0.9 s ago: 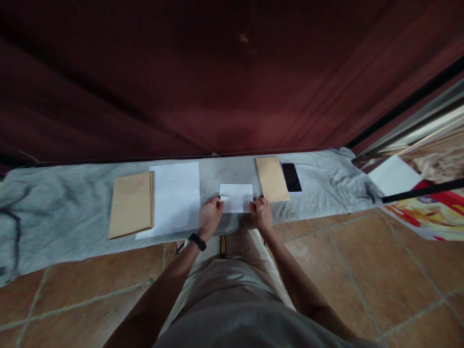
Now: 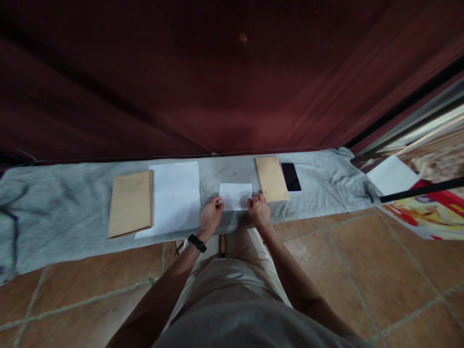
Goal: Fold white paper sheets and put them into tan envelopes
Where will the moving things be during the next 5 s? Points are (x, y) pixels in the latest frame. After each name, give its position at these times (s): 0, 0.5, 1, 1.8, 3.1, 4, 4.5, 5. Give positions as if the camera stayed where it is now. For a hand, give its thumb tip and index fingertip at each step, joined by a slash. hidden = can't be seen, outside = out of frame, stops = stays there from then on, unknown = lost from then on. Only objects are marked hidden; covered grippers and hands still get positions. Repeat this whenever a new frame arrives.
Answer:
left hand: (221, 204)/(222, 200) (221, 201)/(222, 198) (221, 200)/(223, 197) (221, 198)/(221, 195) (230, 199)/(231, 191) (231, 199)/(228, 187) (227, 199)/(223, 187) (242, 203)/(241, 189)
right hand: (251, 200)/(252, 201) (250, 197)/(251, 198) (251, 193)/(253, 195) (239, 206)/(239, 196) (236, 200)/(238, 189) (236, 197)/(239, 185) (240, 198)/(245, 186) (241, 198)/(244, 187)

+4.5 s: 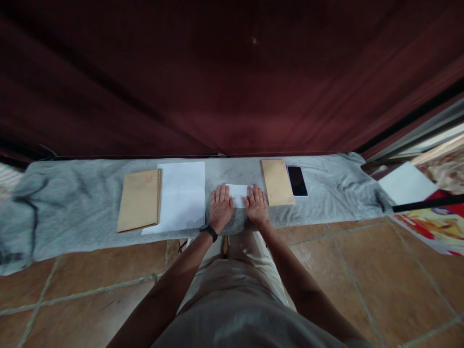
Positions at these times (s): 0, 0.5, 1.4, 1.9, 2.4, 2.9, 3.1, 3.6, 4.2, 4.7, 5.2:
folded white paper sheet: (239, 196) (241, 195) (242, 197) (242, 196) (241, 195) (242, 194) (241, 195) (240, 206) stops
left hand: (232, 201)/(228, 188) (247, 205)/(246, 191) (236, 204)/(237, 191) (237, 204)/(236, 191) (236, 210)/(241, 200) (235, 209)/(242, 202) (233, 204)/(238, 203) (226, 195)/(225, 197) (223, 196)/(223, 194) (239, 212)/(242, 199) (243, 216)/(239, 199)
right hand: (245, 200)/(250, 188) (246, 200)/(250, 189) (237, 209)/(238, 198) (243, 214)/(250, 199) (246, 215)/(254, 200) (251, 210)/(251, 200) (256, 204)/(250, 201) (258, 199)/(258, 194) (237, 209)/(238, 198) (241, 212)/(239, 198) (245, 212)/(246, 199)

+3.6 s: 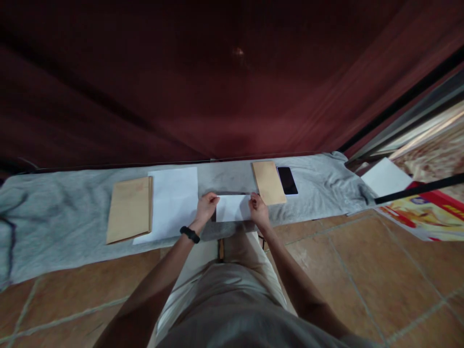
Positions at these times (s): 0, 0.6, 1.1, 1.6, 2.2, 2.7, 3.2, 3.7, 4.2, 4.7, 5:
left hand: (219, 198)/(219, 201) (216, 200)/(216, 197) (233, 214)/(235, 201) (237, 218)/(232, 201) (234, 217)/(232, 201) (235, 217)/(232, 202) (236, 217)/(231, 202) (229, 212)/(221, 198) (227, 212)/(220, 198) (228, 212)/(218, 198) (224, 212)/(219, 198)
right hand: (250, 200)/(250, 195) (231, 211)/(232, 201) (235, 214)/(232, 201) (239, 214)/(240, 201) (233, 212)/(233, 200) (236, 211)/(237, 199) (240, 211)/(242, 198) (240, 211)/(242, 198) (234, 211)/(235, 200) (242, 213)/(245, 200) (244, 213)/(246, 200)

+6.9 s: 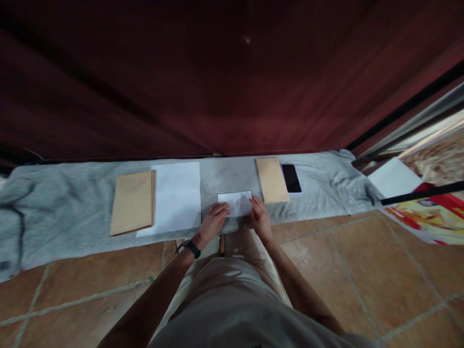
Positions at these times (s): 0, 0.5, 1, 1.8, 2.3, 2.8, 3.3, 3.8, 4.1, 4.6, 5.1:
tan envelope: (133, 202) (133, 202) (133, 202) (133, 202) (133, 202) (133, 202) (133, 202) (134, 202) (137, 200) (120, 201) (190, 203)
left hand: (223, 217)/(231, 216) (229, 222)/(235, 211) (235, 224)/(234, 208) (235, 216)/(235, 204) (234, 213)/(234, 200) (229, 211)/(225, 198) (228, 216)/(226, 203) (146, 210)/(125, 204) (142, 215)/(111, 213) (104, 217)/(99, 221) (200, 216)/(194, 222)
right hand: (253, 212)/(248, 200) (237, 210)/(235, 200) (234, 210)/(232, 199) (238, 211)/(240, 198) (239, 208)/(237, 198) (233, 209)/(232, 199) (232, 208)/(230, 199) (229, 212)/(227, 200) stops

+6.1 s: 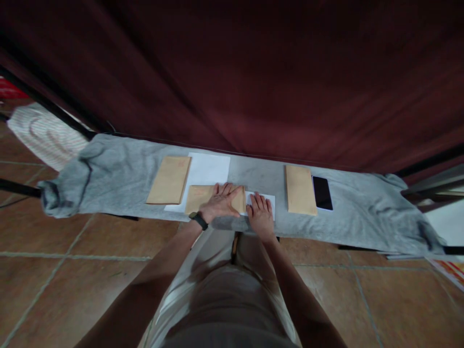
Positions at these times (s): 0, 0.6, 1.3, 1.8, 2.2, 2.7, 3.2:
tan envelope: (215, 200) (224, 200) (226, 200) (227, 201) (226, 200) (226, 200) (220, 194)
left hand: (238, 216)/(240, 188) (244, 223)/(251, 194) (243, 222)/(254, 197) (241, 221)/(252, 194) (241, 218)/(254, 195) (240, 218)/(254, 196) (235, 208)/(244, 182)
right hand: (249, 207)/(251, 196) (257, 206)/(253, 198) (258, 209)/(252, 204) (259, 209)/(254, 204) (263, 208)/(263, 199) (257, 212)/(251, 210) (262, 208)/(258, 200)

